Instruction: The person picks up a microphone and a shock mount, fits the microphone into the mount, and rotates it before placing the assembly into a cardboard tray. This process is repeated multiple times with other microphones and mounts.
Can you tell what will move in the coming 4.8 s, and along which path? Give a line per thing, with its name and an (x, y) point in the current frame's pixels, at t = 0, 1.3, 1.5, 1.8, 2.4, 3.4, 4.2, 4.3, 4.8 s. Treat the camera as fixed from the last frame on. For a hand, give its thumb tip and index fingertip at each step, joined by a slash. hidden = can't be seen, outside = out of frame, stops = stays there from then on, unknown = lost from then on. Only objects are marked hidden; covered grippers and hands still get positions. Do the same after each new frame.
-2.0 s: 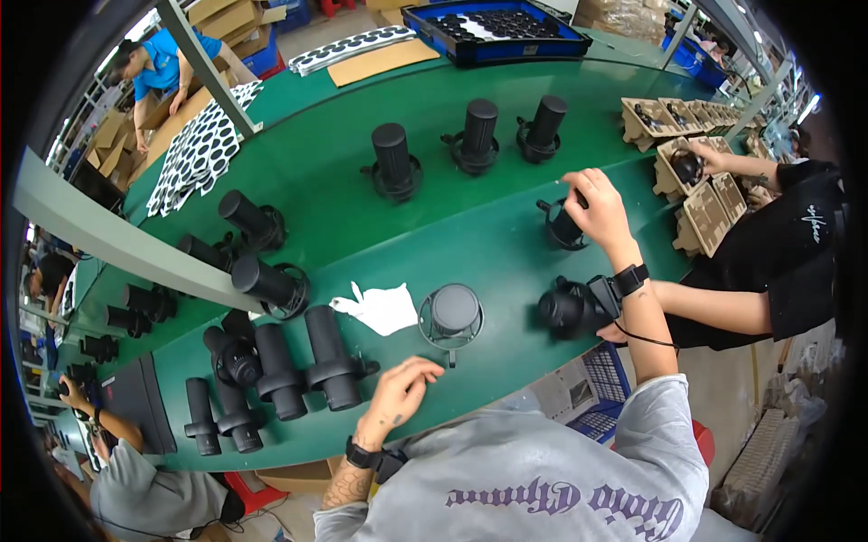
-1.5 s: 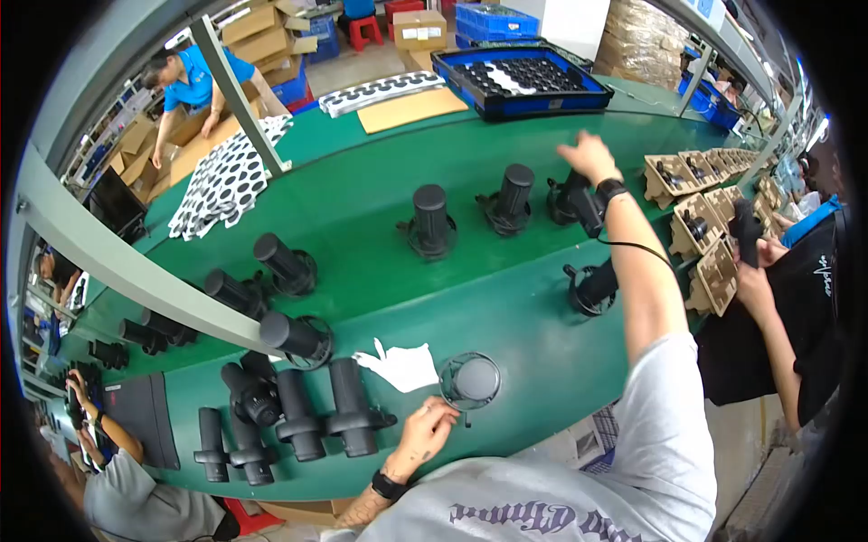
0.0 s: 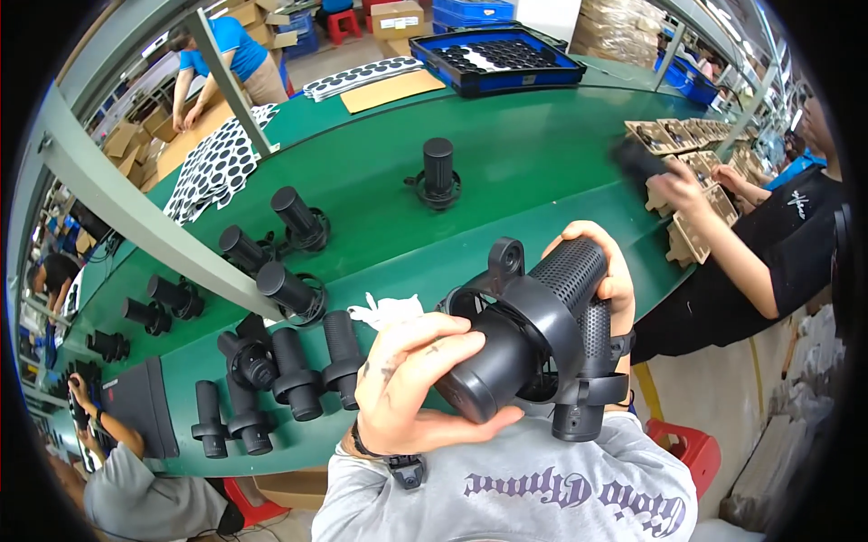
black microphone with shock mount: (522, 325) (506, 334) (509, 343) (518, 344) (577, 217) (584, 210) stops
black microphone with shock mount: (586, 373) hidden hidden hidden (602, 264) (535, 233) stops
black microphone with shock mount: (463, 316) (463, 316) (463, 316) (463, 316) (463, 316) (604, 271) (542, 283) (535, 290) (499, 292)
left hand: (509, 403)/(476, 337) (490, 418)/(499, 425) (496, 432)/(508, 433) (509, 437)/(523, 442) (464, 334)/(457, 258) (597, 337)/(572, 265) (560, 336)/(503, 256) (552, 342)/(503, 261) (524, 328)/(440, 283)
right hand: (603, 295)/(556, 231) (577, 302)/(526, 243) (582, 320)/(532, 246) (584, 331)/(554, 247) (590, 221)/(596, 187) (646, 201)/(622, 188) (604, 225)/(565, 213) (591, 222)/(553, 229) (587, 259)/(533, 233)

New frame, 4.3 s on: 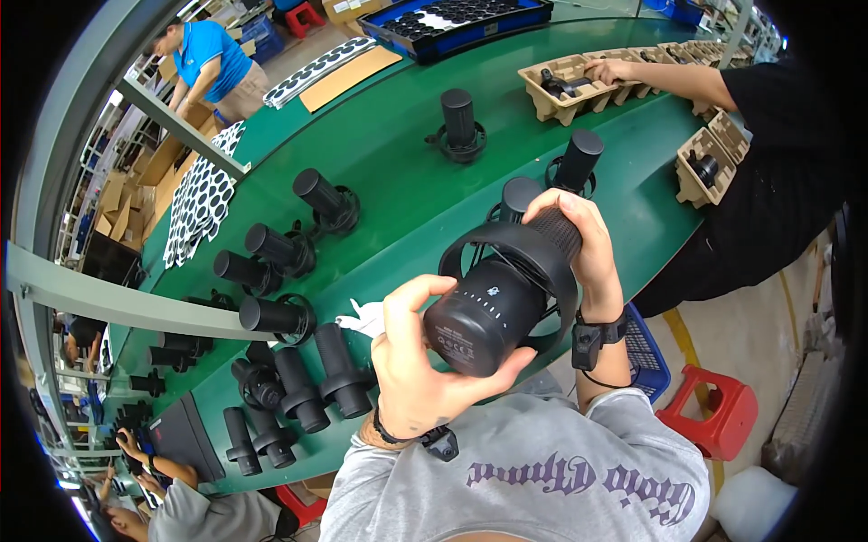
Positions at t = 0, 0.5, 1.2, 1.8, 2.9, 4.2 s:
black microphone with shock mount: (507, 287) (458, 301) (457, 306) (466, 279) (508, 275) hidden
black microphone with shock mount: (460, 126) (460, 126) (460, 126) (460, 126) (505, 119) (551, 376)
black microphone with shock mount: (325, 202) (325, 202) (325, 202) (325, 202) (325, 202) (485, 292)
left hand: (523, 357)/(446, 277) (465, 366)/(382, 311) (453, 373)/(386, 321) (429, 332)/(421, 322) (475, 305)/(466, 278) (445, 404)/(356, 288)
right hand: (569, 193)/(528, 204) (558, 253)/(500, 217) (552, 234)/(507, 246) (537, 227)/(522, 228) (480, 86)/(498, 75) (577, 295)/(550, 212)

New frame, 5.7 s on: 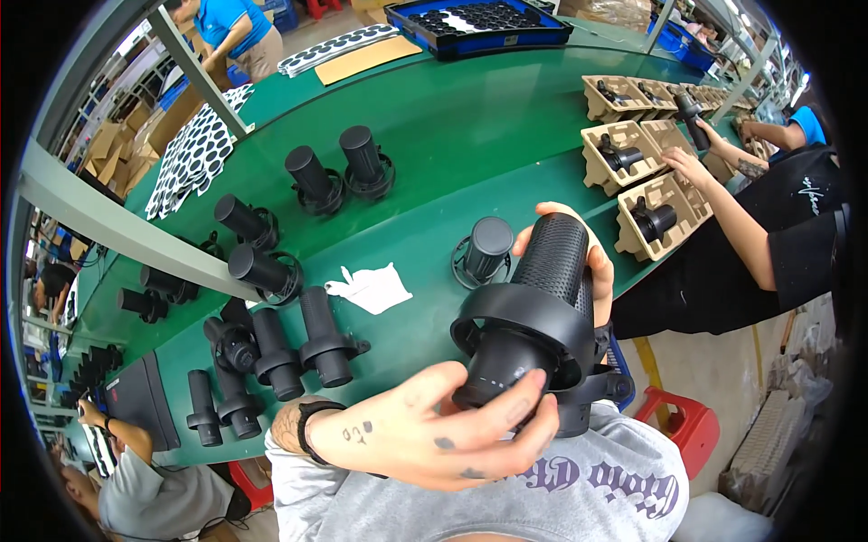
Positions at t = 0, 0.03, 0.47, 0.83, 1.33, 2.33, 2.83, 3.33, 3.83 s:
black microphone with shock mount: (583, 400) (584, 401) (583, 405) (580, 398) (591, 393) (584, 239) (593, 214) (548, 283) (553, 295)
black microphone with shock mount: (532, 314) (532, 316) (557, 311) (544, 301) (541, 312) (555, 167) (543, 180) stops
left hand: (497, 416)/(518, 416) (496, 418)/(518, 415) (512, 374)/(552, 383) (486, 377)/(537, 383) (509, 409)/(532, 402) (446, 357)/(448, 360) (436, 329)/(455, 305) (522, 349)/(507, 261) (505, 357)/(540, 322)
right hand: (608, 249)/(537, 209) (607, 247)/(537, 210) (630, 263)/(601, 202) (619, 253)/(587, 190) (619, 253)/(557, 190) (571, 170)/(575, 128) (654, 160)/(661, 141) (647, 193)/(632, 192) (643, 188)/(626, 190)

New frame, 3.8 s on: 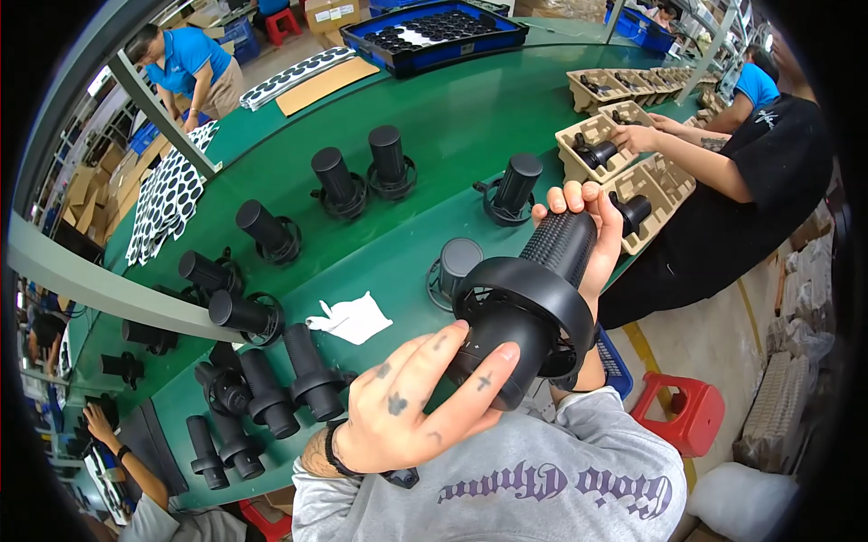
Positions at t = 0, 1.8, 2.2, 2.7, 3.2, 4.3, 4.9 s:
black microphone with shock mount: (529, 309) (587, 327) (537, 262) (546, 249) stops
black microphone with shock mount: (389, 163) (389, 163) (389, 163) (389, 163) (400, 167) (543, 416) (526, 431)
black microphone with shock mount: (338, 183) (338, 183) (338, 183) (338, 183) (338, 183) (525, 345) (502, 353)
left hand: (481, 385)/(508, 353) (509, 412)/(517, 413) (395, 293)/(395, 276) (408, 289)/(406, 272) (413, 290)/(417, 273) (421, 363)/(412, 318) (479, 418)/(480, 382)
right hand: (609, 192)/(591, 198) (675, 272)/(654, 286) (547, 231)/(553, 235) (395, 131)/(392, 99) (409, 140)/(390, 107) (623, 355)/(606, 270) (575, 320)/(521, 261)

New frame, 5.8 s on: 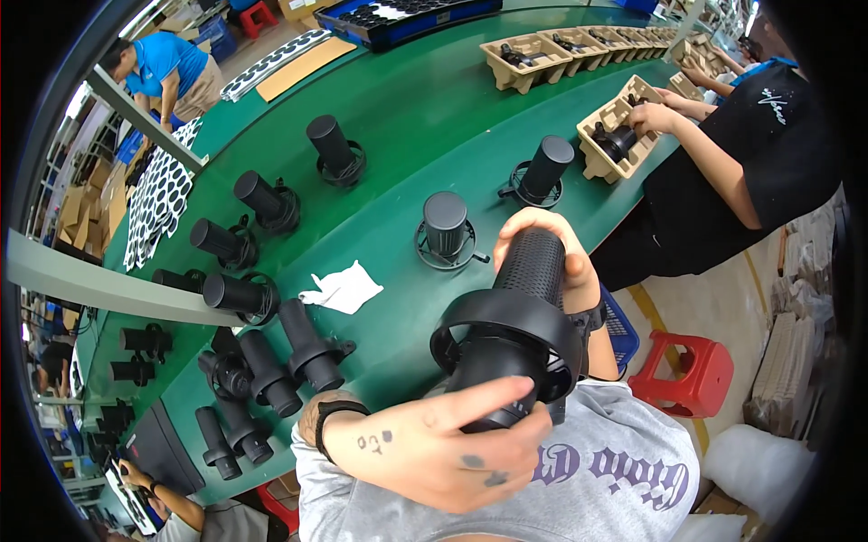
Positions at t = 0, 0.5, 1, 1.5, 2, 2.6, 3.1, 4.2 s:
black microphone with shock mount: (567, 379) (531, 283) (516, 290) (511, 294) (497, 292) (519, 297) (529, 314) (526, 147)
black microphone with shock mount: (513, 329) (526, 160) (545, 118) (530, 116) (506, 91) (515, 94) (545, 125) (446, 96)
left hand: (494, 447)/(496, 452) (508, 362)/(458, 279) (497, 361)/(476, 304) (499, 368)/(461, 311) (476, 370)/(460, 325) (503, 390)/(549, 385) (491, 396)/(525, 385) (390, 320)/(409, 295)
right hand: (584, 265)/(498, 226) (628, 175)/(573, 141) (624, 147)/(553, 135) (609, 126)/(549, 124) (591, 124)/(524, 128) (579, 124)/(521, 131) (565, 144)/(508, 143) (431, 93)/(429, 60)

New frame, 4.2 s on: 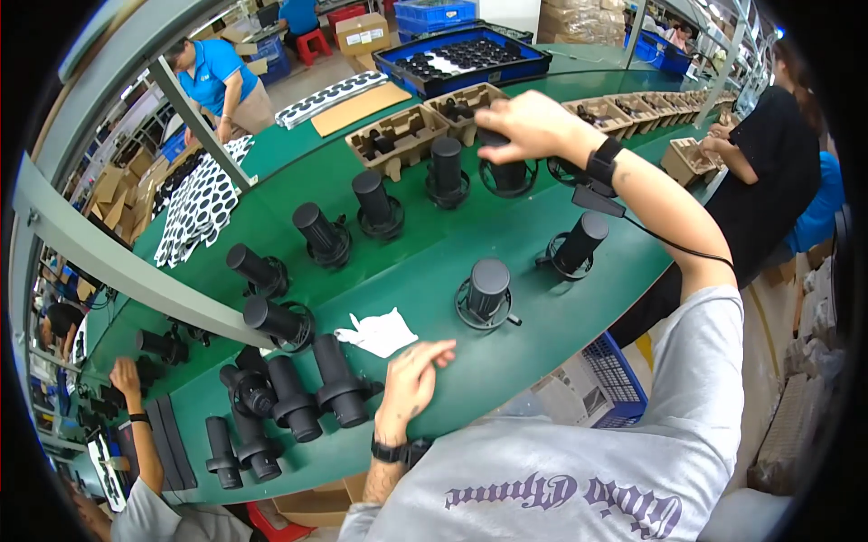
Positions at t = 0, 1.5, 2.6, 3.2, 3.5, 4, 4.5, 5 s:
black microphone with shock mount: (506, 160) (503, 211) stops
black microphone with shock mount: (446, 172) (446, 172) (426, 215) (333, 385) (445, 433) (464, 417) (461, 423) (475, 443)
black microphone with shock mount: (378, 205) (378, 205) (378, 205) (366, 199) (419, 367) (429, 367) (439, 369) (448, 376)
left hand: (426, 366)/(449, 343) (390, 388)/(404, 375) (400, 394)/(414, 385) (421, 424)/(443, 412) (395, 428)/(336, 364) (409, 423)/(377, 398) (402, 434)/(429, 440) (412, 446)/(432, 452)
right hand: (490, 154)/(490, 122) (546, 154)/(542, 165) (427, 188)/(375, 158) (495, 124)/(516, 63) (499, 346)/(481, 286) (487, 311)/(447, 267) (487, 309)/(440, 263) (498, 311)/(438, 270)

